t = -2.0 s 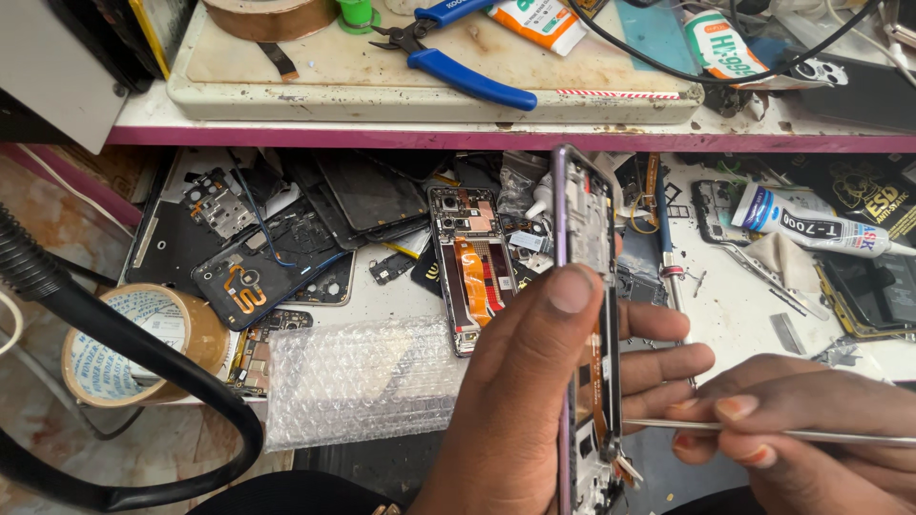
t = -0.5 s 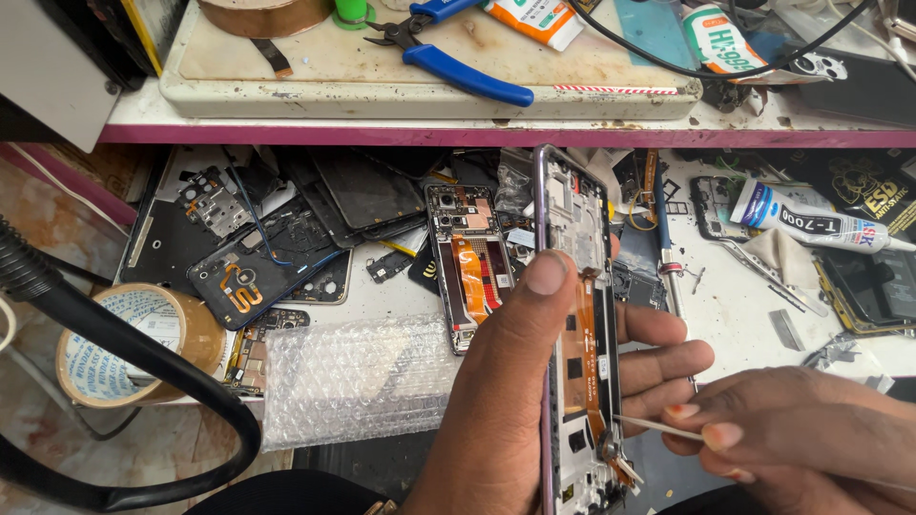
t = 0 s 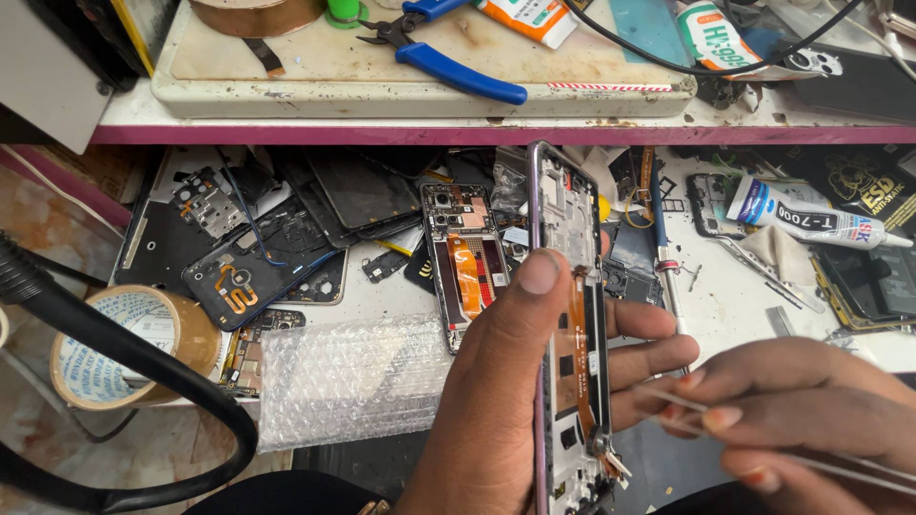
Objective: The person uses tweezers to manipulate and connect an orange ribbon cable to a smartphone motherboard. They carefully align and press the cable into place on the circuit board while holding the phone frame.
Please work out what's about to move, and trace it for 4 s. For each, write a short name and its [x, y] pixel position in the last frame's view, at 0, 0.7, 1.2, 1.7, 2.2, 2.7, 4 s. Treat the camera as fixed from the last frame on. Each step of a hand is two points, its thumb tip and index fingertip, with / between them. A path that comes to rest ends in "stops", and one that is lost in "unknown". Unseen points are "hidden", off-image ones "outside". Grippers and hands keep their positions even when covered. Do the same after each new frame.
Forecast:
purple smartphone frame with orange ribbon cable: [572, 336] [564, 333] [572, 336] [594, 353] [587, 346] [590, 339] [601, 365]
metal tweezers: [787, 446] [762, 466] [762, 471] [763, 466] [769, 467] [779, 454] [715, 462]
thin black adhesive strip: [600, 351] [594, 351] [597, 350] [606, 377] [607, 360] [612, 356] [610, 379]
left hand: [528, 261]/[617, 296] [520, 256]/[625, 308] [530, 260]/[612, 293] [583, 284]/[638, 301] [559, 268]/[621, 288] [551, 267]/[614, 278] [594, 289]/[652, 313]
right hand: [741, 443]/[731, 423] [709, 485]/[697, 442] [710, 472]/[692, 436] [707, 479]/[692, 452] [715, 454]/[689, 439] [743, 451]/[716, 433] [633, 462]/[629, 429]

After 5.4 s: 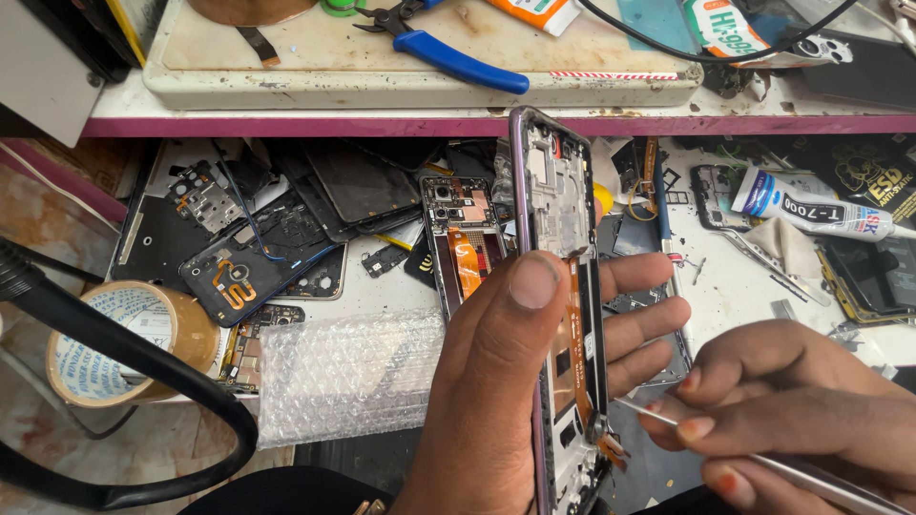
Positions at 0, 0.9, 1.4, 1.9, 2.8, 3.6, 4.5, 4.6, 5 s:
purple smartphone frame with orange ribbon cable: [568, 318] [571, 323] [574, 325] [575, 325] [602, 345] [633, 386] [662, 406] [647, 375] [645, 377]
metal tweezers: [766, 459] [753, 457] [755, 465] [774, 451] [789, 419] [827, 389] [874, 347] [876, 349] [861, 379]
thin black adhesive strip: [595, 340] [591, 339] [595, 343] [601, 346] [617, 360] [654, 381] [706, 343] [699, 348] [677, 369]
left hand: [525, 263]/[599, 246] [527, 267]/[603, 261] [532, 259]/[605, 268] [537, 266]/[604, 258] [574, 281]/[633, 278] [639, 303]/[682, 332] [667, 367]/[684, 370] [665, 405]/[680, 349] [663, 414]/[666, 297]
right hand: [716, 448]/[696, 437] [741, 470]/[716, 438] [728, 497]/[691, 462] [718, 439]/[700, 405] [738, 426]/[736, 408] [794, 392]/[788, 354] [863, 342]/[853, 345] [862, 354]/[858, 347] [821, 383]/[822, 363]

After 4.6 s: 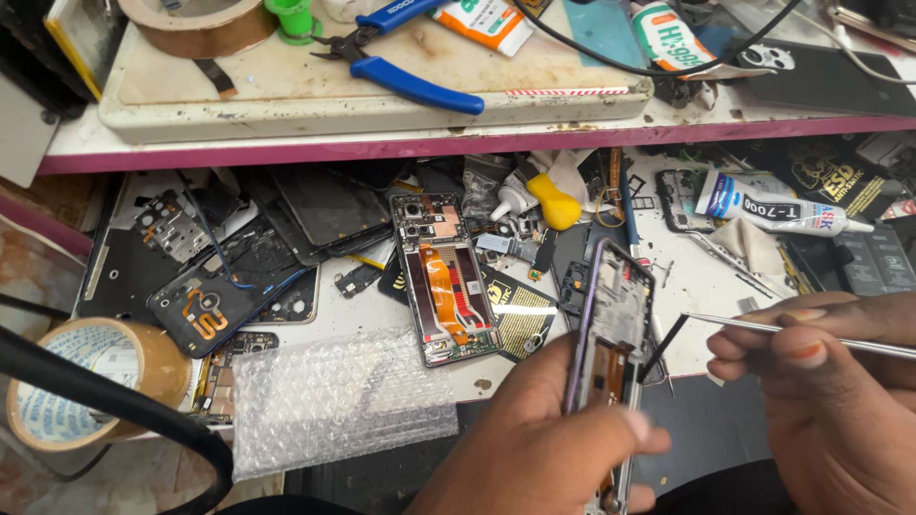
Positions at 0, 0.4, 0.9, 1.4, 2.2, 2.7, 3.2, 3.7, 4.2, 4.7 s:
purple smartphone frame with orange ribbon cable: [610, 379] [607, 382] [606, 385] [602, 383] [602, 382] [580, 376] [571, 378] [576, 385] stops
metal tweezers: [823, 339] [806, 371] [801, 397] [880, 360] [747, 407] [859, 362] [846, 379] [811, 380] [816, 397] outside
thin black adhesive strip: [663, 348] [638, 372] [636, 387] [633, 378] [662, 346] [736, 337] [797, 330] [748, 345] hidden hidden
left hand: [626, 409]/[642, 351] [625, 417]/[624, 302] [642, 404]/[639, 397] [641, 398]/[629, 387] [614, 420]/[624, 359] [584, 408]/[593, 334] [580, 410]/[586, 336] [586, 423]/[589, 341] [587, 423]/[596, 346] [586, 410]/[556, 263]
right hand: [811, 345]/[808, 338] [770, 377]/[770, 358] [738, 390]/[730, 352] [830, 360]/[811, 335] [660, 388]/[669, 369] [755, 321]/[756, 309] [777, 345]/[781, 342] [747, 365]/[749, 358] [736, 389]/[739, 363] outside/[887, 316]

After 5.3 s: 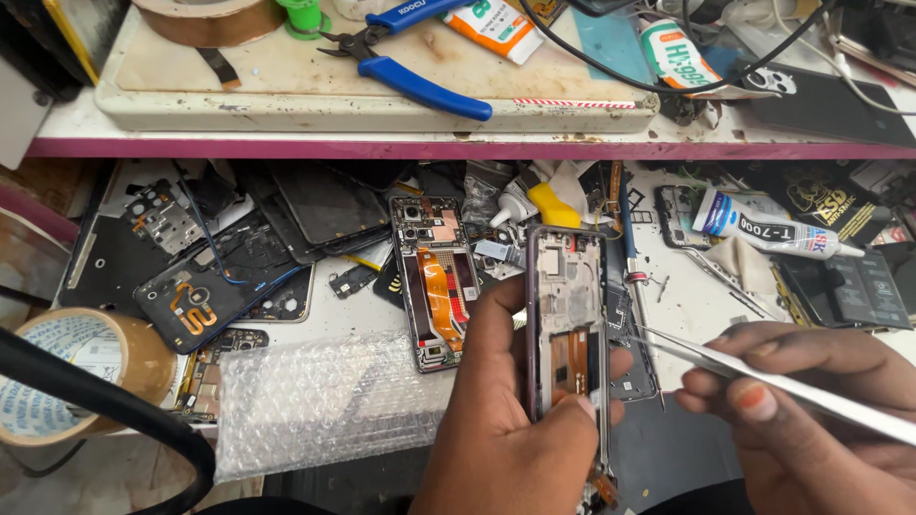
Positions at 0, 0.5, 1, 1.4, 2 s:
purple smartphone frame with orange ribbon cable: [570, 365] [582, 360] [538, 343] [536, 342] [510, 341]
metal tweezers: [787, 386] [811, 348] [673, 465] [684, 452] [707, 488]
left hand: [581, 392]/[558, 281] [606, 406]/[572, 290] [557, 381]/[519, 258] [553, 381]/[517, 254] [536, 372]/[487, 246]
right hand: [753, 389]/[774, 363] [846, 344]/[798, 349] [598, 467]/[587, 453] [608, 468]/[612, 427] [616, 488]/[607, 463]

